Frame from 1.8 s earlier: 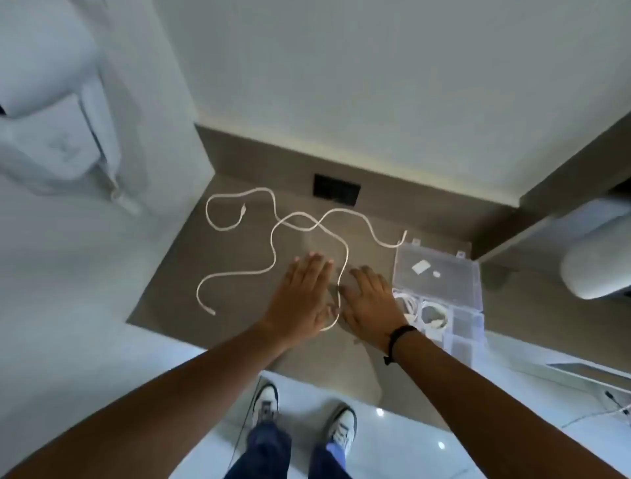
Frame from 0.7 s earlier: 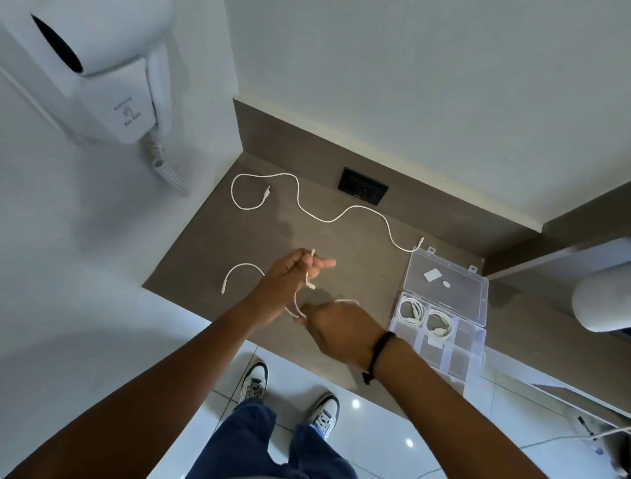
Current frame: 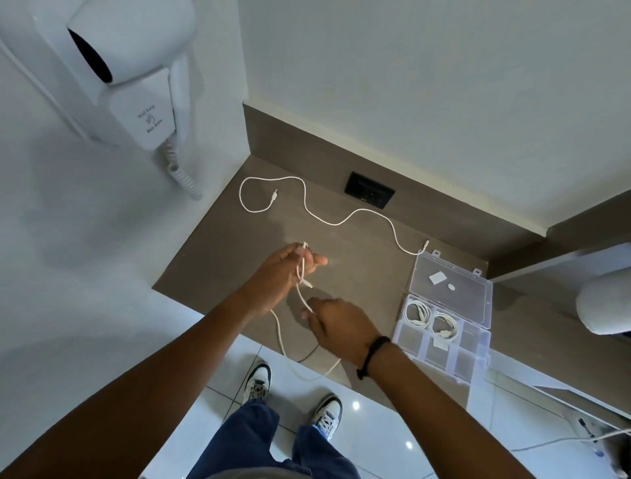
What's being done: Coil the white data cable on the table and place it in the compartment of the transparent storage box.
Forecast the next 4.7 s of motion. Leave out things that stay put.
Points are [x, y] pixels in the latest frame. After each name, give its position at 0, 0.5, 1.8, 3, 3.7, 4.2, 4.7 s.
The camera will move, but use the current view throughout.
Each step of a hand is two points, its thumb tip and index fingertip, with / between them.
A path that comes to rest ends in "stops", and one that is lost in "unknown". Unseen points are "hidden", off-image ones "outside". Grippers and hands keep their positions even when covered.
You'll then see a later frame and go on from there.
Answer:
white data cable: [301, 291] [319, 255] [336, 290] [414, 339] [411, 340] [413, 341] [413, 345]
left hand: [303, 252]/[312, 263] [312, 237]/[317, 244] [329, 271]/[332, 288] [407, 329]/[403, 326] [407, 327]/[402, 326] [405, 345]/[409, 325] [406, 342]/[404, 328]
right hand: [308, 312]/[304, 309] [333, 292]/[330, 289] [348, 253]/[341, 256] [421, 346]/[428, 341] [424, 341]/[424, 344] [420, 340]/[432, 335] [420, 343]/[424, 345]

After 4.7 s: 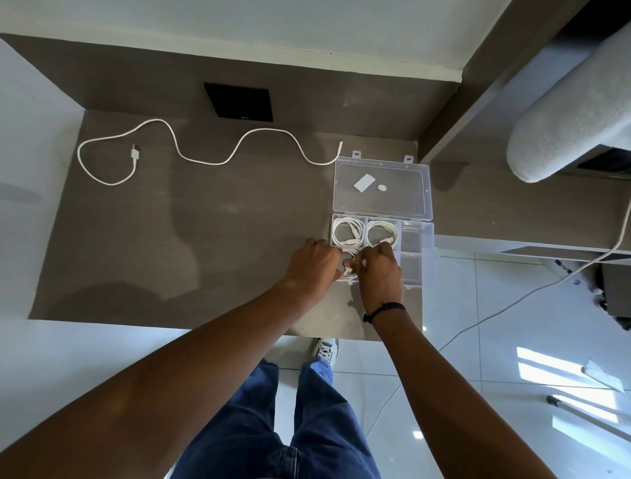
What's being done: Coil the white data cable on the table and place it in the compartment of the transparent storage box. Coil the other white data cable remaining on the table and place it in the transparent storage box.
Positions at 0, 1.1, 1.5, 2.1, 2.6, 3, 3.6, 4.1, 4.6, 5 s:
white data cable: [194, 162] [195, 160] [176, 157] [150, 182] [188, 221] [193, 222] [183, 215] [192, 242] [193, 254] [198, 243]
left hand: [337, 267]/[333, 252] [295, 216]/[294, 207] [275, 178]/[287, 182] [144, 192]/[151, 206] [163, 225]/[176, 230] [134, 195]/[144, 201] [112, 197]/[119, 207] [135, 227]/[162, 242] [172, 238]/[190, 258] [145, 225]/[136, 241]
right hand: [355, 262]/[360, 262] [326, 161]/[323, 153] [281, 193]/[281, 199] [205, 184]/[219, 182] [138, 229]/[146, 228] [211, 282]/[205, 267] [193, 272]/[198, 268] [184, 210]/[194, 207] [162, 254]/[162, 252] [178, 259]/[184, 245]

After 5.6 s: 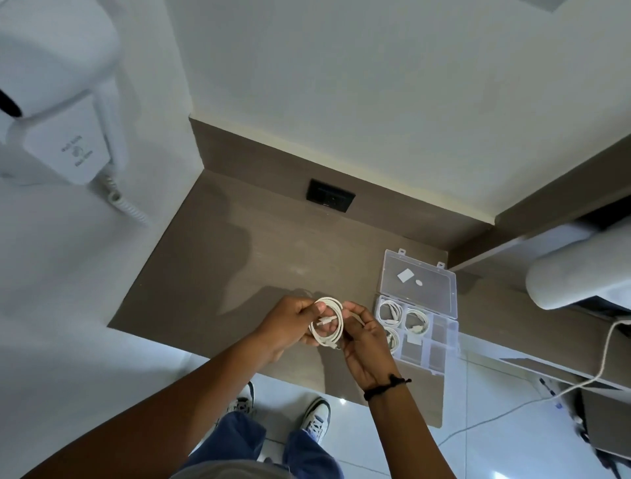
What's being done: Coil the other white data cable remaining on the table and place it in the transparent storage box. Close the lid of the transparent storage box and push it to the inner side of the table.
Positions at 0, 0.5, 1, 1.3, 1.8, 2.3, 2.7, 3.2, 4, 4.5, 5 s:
white data cable: [326, 321] [393, 347] [425, 347] [423, 354] [426, 353] [425, 348] [424, 349] [425, 349] [425, 351] stops
transparent storage box with hinged lid: [417, 318] [417, 318] [417, 318] [417, 318] [417, 318] [417, 318] [417, 318] [417, 318] [417, 318] [416, 317] [410, 337]
left hand: [322, 304]/[331, 314] [384, 336]/[389, 341] [411, 337]/[407, 341] [415, 339]/[407, 338] [420, 350]/[416, 334] [421, 363]/[411, 337] [415, 355]/[407, 337] [412, 351]/[407, 336] [413, 353]/[409, 337] [391, 269]/[401, 290] [389, 305]/[389, 300]
right hand: [342, 313]/[339, 307] [398, 354]/[401, 339] [423, 353]/[426, 344] [421, 352]/[424, 346] [422, 350]/[427, 352] [424, 361]/[425, 352] [421, 362]/[423, 351] [421, 356]/[421, 352] [432, 356]/[427, 359] [459, 330]/[454, 316] [460, 335]/[457, 328]

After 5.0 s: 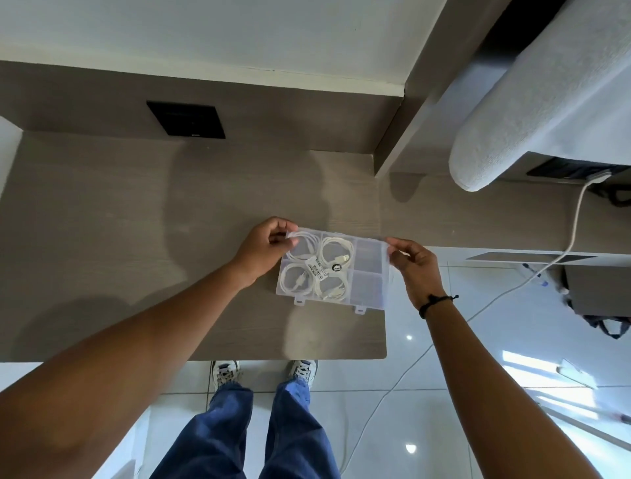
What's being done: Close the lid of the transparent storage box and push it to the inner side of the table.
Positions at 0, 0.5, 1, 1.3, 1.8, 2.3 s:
transparent storage box with hinged lid: [333, 269] [334, 268] [334, 267] [334, 266] [330, 248] [326, 176]
left hand: [296, 240]/[296, 233] [300, 302]/[313, 270] [300, 299]/[311, 268] [298, 294]/[310, 269] [311, 322]/[297, 267] [313, 245]/[295, 192]
right hand: [390, 250]/[387, 244] [356, 315]/[356, 273] [358, 311]/[360, 274] [357, 311]/[359, 274] [335, 318]/[353, 278] [335, 235]/[352, 199]

